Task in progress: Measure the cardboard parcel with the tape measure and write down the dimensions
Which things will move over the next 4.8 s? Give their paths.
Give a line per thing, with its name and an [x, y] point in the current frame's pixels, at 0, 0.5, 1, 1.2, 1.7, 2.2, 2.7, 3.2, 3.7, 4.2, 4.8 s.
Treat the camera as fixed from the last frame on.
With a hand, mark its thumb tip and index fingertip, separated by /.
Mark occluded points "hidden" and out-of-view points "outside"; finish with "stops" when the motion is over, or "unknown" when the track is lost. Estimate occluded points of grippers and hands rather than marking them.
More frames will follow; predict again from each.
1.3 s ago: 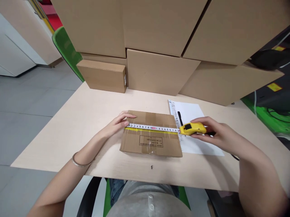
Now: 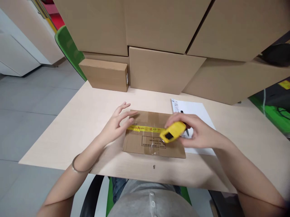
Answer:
yellow tape measure: [173, 132] [175, 144] [166, 104] [166, 103] [173, 143] [186, 128] [232, 120] [142, 123] [216, 127] [218, 127] [150, 109]
cardboard parcel with yellow tape: [154, 134] [154, 134] [154, 134] [154, 134] [154, 134] [154, 133] [166, 131] [165, 136] [165, 132] [165, 132] [163, 136]
left hand: [131, 119]/[138, 114] [162, 171]/[169, 158] [163, 174]/[173, 155] [164, 173]/[173, 154] [167, 184]/[167, 159] [132, 113]/[141, 117] [134, 149]/[134, 116] [134, 151]/[129, 119] [134, 150]/[137, 122] [134, 150]/[137, 122] [132, 148]/[128, 110]
right hand: [176, 136]/[166, 127] [184, 144]/[173, 149] [174, 104]/[164, 106] [172, 103]/[163, 105] [178, 144]/[170, 148] [191, 124]/[184, 128] [244, 116]/[227, 104] [140, 130]/[130, 120] [218, 133]/[211, 122] [215, 132]/[206, 120] [151, 116]/[139, 105]

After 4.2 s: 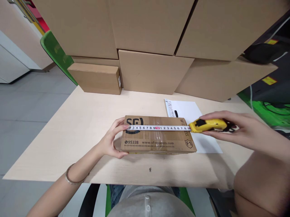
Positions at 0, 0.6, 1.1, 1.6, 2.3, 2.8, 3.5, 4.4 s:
yellow tape measure: [208, 125] [141, 112] [148, 136] stops
cardboard parcel with yellow tape: [158, 134] [156, 139] [149, 138] stops
black pen: [176, 114] [176, 114] [176, 114] [178, 119] [197, 123] [195, 123] [194, 115] [175, 112]
left hand: [128, 155]/[128, 126] [124, 153]/[119, 114] [126, 120]/[130, 120] [123, 121]/[125, 112] [124, 122]/[129, 116] [123, 122]/[130, 118] [124, 122]/[130, 116] [125, 122]/[132, 119]
right hand: [204, 132]/[196, 120] [140, 121]/[127, 109] [143, 138]/[142, 129] [178, 122]/[184, 129] [175, 121]/[182, 123] [174, 122]/[180, 125] [176, 119]/[183, 125] [142, 144]/[149, 129]

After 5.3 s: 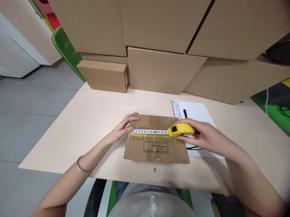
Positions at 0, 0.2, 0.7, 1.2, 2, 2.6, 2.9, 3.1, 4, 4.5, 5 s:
yellow tape measure: [182, 130] [199, 133] [166, 129] [143, 125] [177, 139] [171, 107] [175, 139] [179, 158] [229, 118] [148, 126] [219, 127]
cardboard parcel with yellow tape: [156, 138] [156, 138] [156, 138] [156, 138] [156, 138] [156, 138] [156, 138] [156, 138] [168, 133] [169, 137] [169, 134]
left hand: [133, 127]/[139, 120] [132, 127]/[139, 120] [129, 127]/[138, 119] [120, 120]/[138, 116] [169, 184]/[178, 164] [170, 183]/[177, 162] [169, 185]/[178, 166] [161, 177]/[164, 149] [138, 146]/[136, 114] [139, 155]/[135, 122] [140, 153]/[141, 125]
right hand: [178, 137]/[173, 127] [195, 140]/[191, 130] [165, 134]/[161, 126] [149, 131]/[137, 123] [187, 138]/[175, 143] [177, 108]/[167, 108] [182, 137]/[168, 141] [190, 160]/[177, 157] [234, 119]/[229, 109] [149, 132]/[137, 121] [222, 133]/[213, 123]

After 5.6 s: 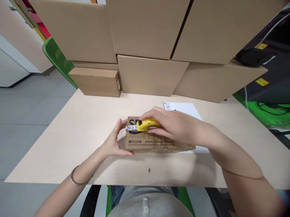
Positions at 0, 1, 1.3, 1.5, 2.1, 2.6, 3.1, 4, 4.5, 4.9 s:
yellow tape measure: [148, 125] [143, 143] [143, 144] [143, 144] [143, 144] [143, 144] [143, 144] [141, 141] [132, 133] [188, 133]
cardboard parcel with yellow tape: [159, 136] [150, 141] [147, 143] stops
black pen: [176, 113] [176, 113] [178, 119] [178, 119] [192, 120] [192, 120] [187, 114] [171, 122] stops
right hand: [148, 130]/[139, 122] [146, 133]/[151, 132] [177, 120]/[185, 126] [177, 122]/[182, 127] [172, 122]/[179, 123] [172, 122]/[179, 123] [174, 118]/[182, 125] [136, 151]/[138, 132] [132, 139]/[120, 127] [186, 138]/[178, 126]

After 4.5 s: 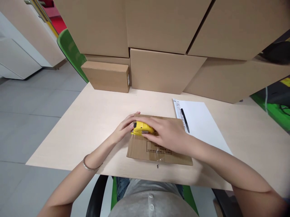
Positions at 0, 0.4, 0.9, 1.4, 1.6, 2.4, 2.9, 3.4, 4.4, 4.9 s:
yellow tape measure: [143, 128] [201, 132] [209, 136] [141, 125] [169, 124] [177, 126] [171, 107] [179, 155] [218, 119] [153, 129]
cardboard parcel with yellow tape: [159, 140] [159, 140] [159, 140] [159, 140] [159, 140] [159, 140] [159, 140] [159, 140] [170, 136] [171, 141]
left hand: [133, 125]/[141, 118] [136, 127]/[142, 120] [135, 126]/[142, 119] [126, 118]/[140, 115] [134, 125]/[142, 117] [172, 180]/[179, 162] [172, 181]/[178, 161] [169, 185]/[176, 165] [140, 155]/[136, 119] [139, 156]/[138, 127]
right hand: [144, 134]/[132, 121] [200, 137]/[191, 124] [207, 140]/[198, 128] [148, 127]/[133, 121] [173, 132]/[161, 121] [187, 126]/[173, 129] [177, 108]/[167, 108] [187, 153]/[176, 155] [212, 125]/[216, 106] [153, 135]/[139, 124]

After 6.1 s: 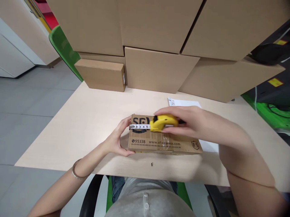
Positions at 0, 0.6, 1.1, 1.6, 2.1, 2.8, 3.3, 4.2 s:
yellow tape measure: [164, 123] [167, 117] [154, 135] [155, 135] [155, 135] [155, 135] [155, 135] [134, 125]
cardboard parcel with yellow tape: [164, 136] [157, 137] [154, 134] stops
black pen: [179, 113] [179, 113] [179, 113] [182, 114] [201, 120] [199, 118] [180, 116] [182, 119]
left hand: [134, 154]/[127, 120] [132, 122]/[134, 115] [131, 119]/[134, 120] [131, 118]/[134, 117] [131, 118]/[134, 116] [131, 118]/[134, 116] [130, 119]/[135, 113] [121, 116]/[135, 113]
right hand: [165, 131]/[153, 118] [161, 116]/[161, 108] [164, 120]/[167, 121] [180, 118]/[185, 126] [177, 122]/[184, 124] [177, 122]/[184, 124] [179, 120]/[185, 127] [133, 131]/[126, 119]

